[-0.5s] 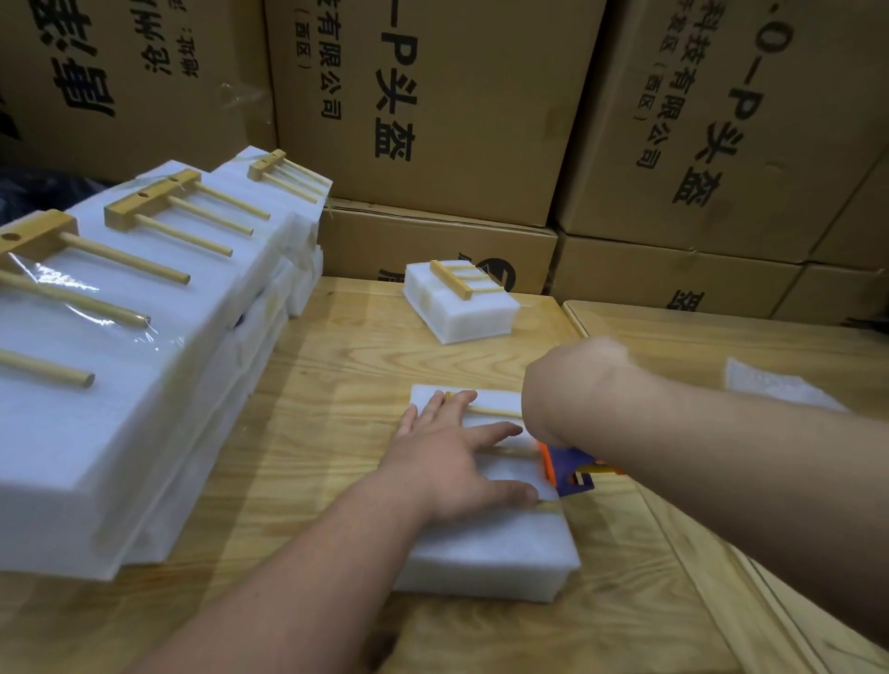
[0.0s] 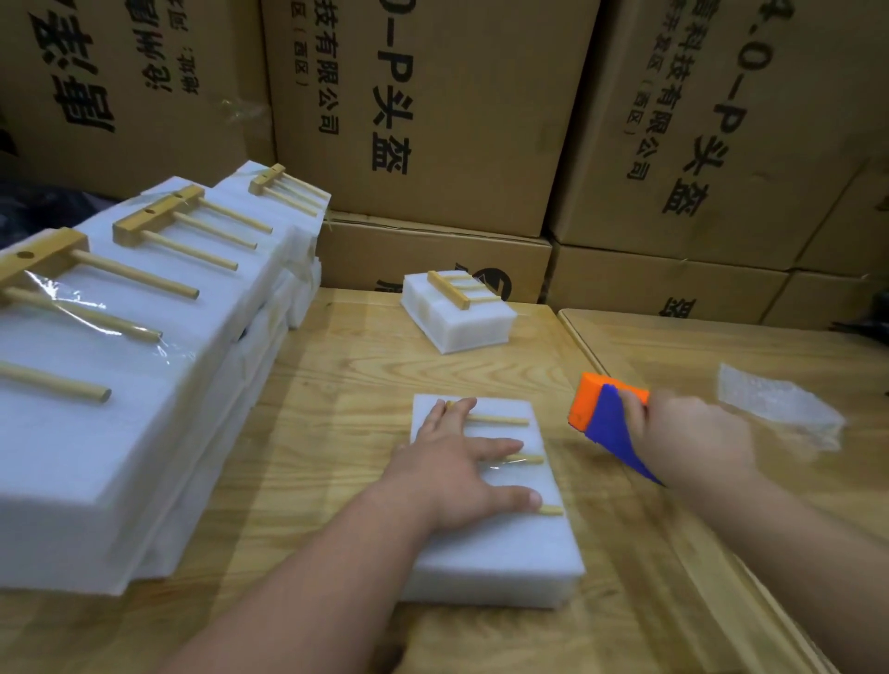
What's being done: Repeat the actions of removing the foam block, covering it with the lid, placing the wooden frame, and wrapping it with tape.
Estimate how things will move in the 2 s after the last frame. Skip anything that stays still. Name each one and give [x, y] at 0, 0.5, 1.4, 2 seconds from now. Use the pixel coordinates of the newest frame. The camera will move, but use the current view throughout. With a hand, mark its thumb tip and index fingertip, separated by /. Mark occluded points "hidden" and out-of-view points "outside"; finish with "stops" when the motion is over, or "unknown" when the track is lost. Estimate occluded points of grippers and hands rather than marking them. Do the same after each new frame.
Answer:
orange and blue tape dispenser: [621, 427] [657, 474] stops
left hand: [540, 504]/[521, 441] [524, 459]/[507, 402] [417, 435]/[432, 434] [379, 529]/[417, 513]
right hand: [627, 389]/[661, 428] [547, 474]/[559, 428] [543, 500]/[530, 448] [532, 553]/[561, 475]

